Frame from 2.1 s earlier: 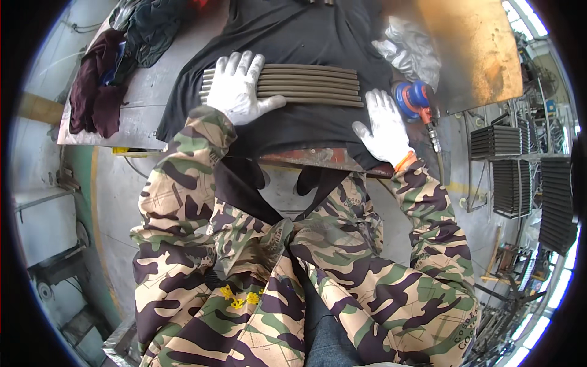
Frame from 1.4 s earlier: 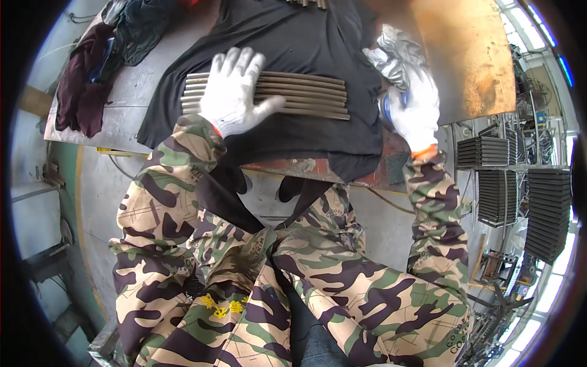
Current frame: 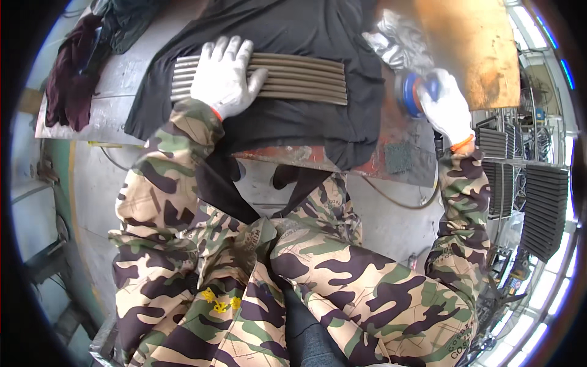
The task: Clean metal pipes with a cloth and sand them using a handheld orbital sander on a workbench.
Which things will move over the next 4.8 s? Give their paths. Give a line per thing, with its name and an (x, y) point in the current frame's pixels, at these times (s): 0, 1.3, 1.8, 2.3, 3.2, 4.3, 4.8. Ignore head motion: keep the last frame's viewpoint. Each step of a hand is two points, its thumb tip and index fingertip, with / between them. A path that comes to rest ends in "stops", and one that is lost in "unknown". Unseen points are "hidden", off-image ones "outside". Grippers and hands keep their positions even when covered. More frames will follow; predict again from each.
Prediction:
blue and orange orbital sander: (417, 95) (324, 72) (324, 72) (328, 61) (342, 68) (320, 75) (312, 63)
left hand: (258, 68)/(247, 40) (261, 60)/(250, 33) (261, 57)/(251, 28) (266, 59)/(248, 30) (266, 70)/(251, 40) (268, 69)/(253, 39) (260, 58)/(245, 32)
right hand: (418, 84)/(427, 68) (329, 55)/(336, 46) (330, 53)/(338, 43) (330, 50)/(341, 43) (338, 55)/(346, 42) (319, 61)/(325, 47) (312, 49)/(322, 39)

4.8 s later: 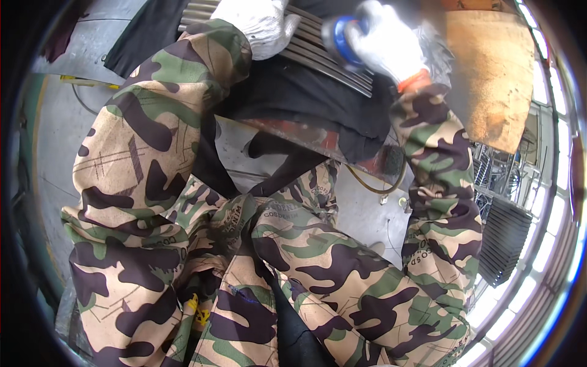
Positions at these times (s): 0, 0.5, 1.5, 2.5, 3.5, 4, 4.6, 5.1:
blue and orange orbital sander: (348, 40) (337, 53) (347, 34) (371, 37) (366, 46) (370, 45) (374, 40) (355, 45)
bunch of metal pipes: (283, 39) (282, 44) (296, 28) (298, 23) (298, 22) (299, 23) (296, 27) (289, 32)
left hand: (292, 15)/outside (289, 23)/outside (302, 2)/outside outside outside (295, 2)/outside (288, 10)/outside (286, 18)/outside
right hand: (354, 27)/(367, 21) (343, 35)/(352, 21) (355, 23)/(365, 18) (381, 22)/(389, 19) (381, 34)/(388, 28) (381, 43)/(390, 35) (386, 33)/(392, 24) (361, 35)/(369, 20)

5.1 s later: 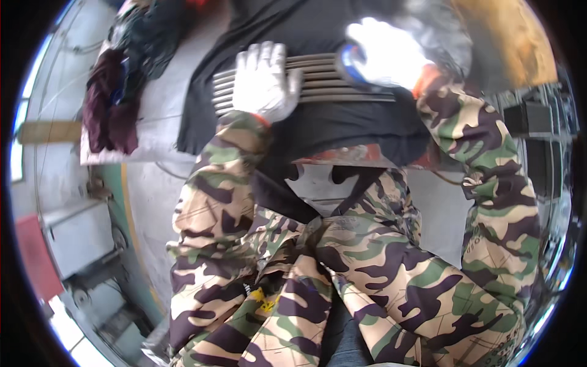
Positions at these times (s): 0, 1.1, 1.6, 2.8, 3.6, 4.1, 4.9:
blue and orange orbital sander: (356, 62) (358, 76) (355, 59) (350, 72) (354, 55) (339, 49) (322, 79)
left hand: (294, 70)/(279, 46) (312, 75)/(289, 48) (307, 75)/(288, 49) (299, 63)/(283, 40) (300, 56)/(285, 32) (297, 65)/(287, 43) (279, 54)/(265, 33)
right hand: (354, 51)/(352, 34) (356, 63)/(355, 52) (353, 49)/(356, 34) (353, 58)/(352, 43) (353, 41)/(360, 31) (338, 40)/(344, 29) (319, 62)/(328, 49)

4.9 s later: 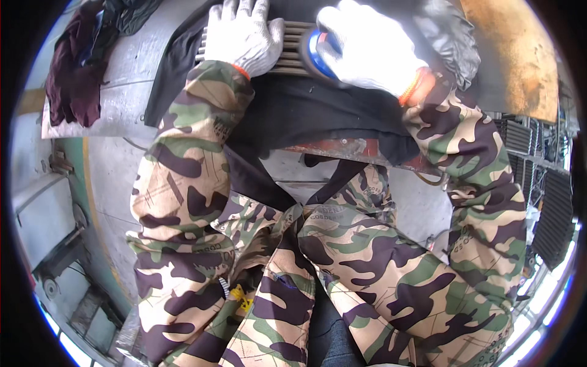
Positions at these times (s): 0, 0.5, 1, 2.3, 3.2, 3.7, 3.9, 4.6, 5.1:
blue and orange orbital sander: (324, 53) (335, 43) (337, 31) (363, 40) (365, 47) (353, 59) (348, 42) (370, 50) (376, 46)
bunch of metal pipes: (292, 48) (297, 49) (304, 42) stops
left hand: (277, 21)/outside (277, 24)/(259, 1) (282, 8)/outside (299, 15)/outside (292, 25)/(286, 10) (289, 22)/outside (292, 24)/outside (283, 21)/(284, 2) (275, 23)/(277, 4)
right hand: (325, 34)/(336, 23) (335, 30)/(339, 13) (334, 18)/(339, 1) (363, 33)/(368, 15) (366, 32)/(370, 19) (356, 36)/(364, 26) (353, 25)/(361, 14) (377, 28)/(383, 21) (386, 23)/(390, 17)

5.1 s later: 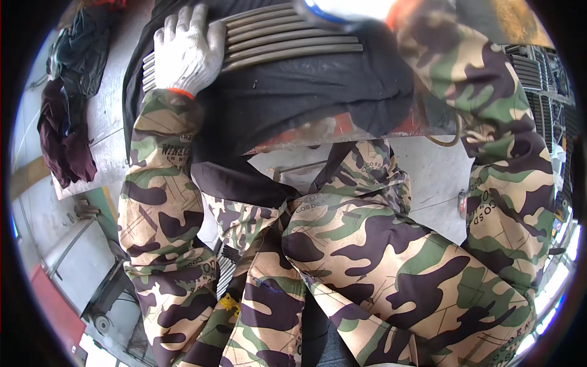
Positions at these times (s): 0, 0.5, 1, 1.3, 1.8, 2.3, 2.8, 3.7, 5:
blue and orange orbital sander: (316, 11) (317, 13) (294, 23) (292, 22) (261, 37) (263, 22) (262, 31) (285, 26) (259, 42)
bunch of metal pipes: (249, 38) (249, 42) (245, 46) (246, 48) (242, 43) (245, 42) (246, 42) (259, 45) (237, 44)
left hand: (212, 29)/(207, 11) (218, 33)/(205, 14) (221, 36)/(203, 16) (211, 44)/(191, 24) (208, 32)/(187, 19) (208, 27)/(186, 14) (215, 25)/(190, 12) (220, 20)/(195, 12) (205, 36)/(178, 26)
right hand: outside outside (294, 3)/outside (285, 6)/outside (254, 17)/(255, 5) (255, 6)/outside (256, 12)/(252, 3) (278, 10)/(270, 2) (247, 21)/(247, 9)

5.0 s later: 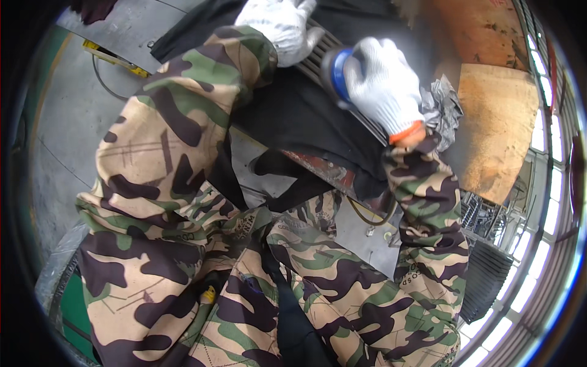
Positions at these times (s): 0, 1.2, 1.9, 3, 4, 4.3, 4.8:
blue and orange orbital sander: (343, 74) (388, 68) (393, 90) (382, 97) (391, 96) (391, 97) (391, 101)
bunch of metal pipes: (321, 55) (381, 95) hidden (323, 65) (323, 70) stops
left hand: (314, 25)/outside outside (337, 22)/outside (304, 20)/outside (301, 26)/outside (297, 28)/(300, 5) (305, 18)/(304, 10)
right hand: (356, 56)/(363, 49) (395, 56)/(401, 52) (400, 74)/(404, 70) (390, 92)/(397, 83) (397, 89)/(405, 85) (398, 91)/(407, 88) (401, 94)/(409, 92)

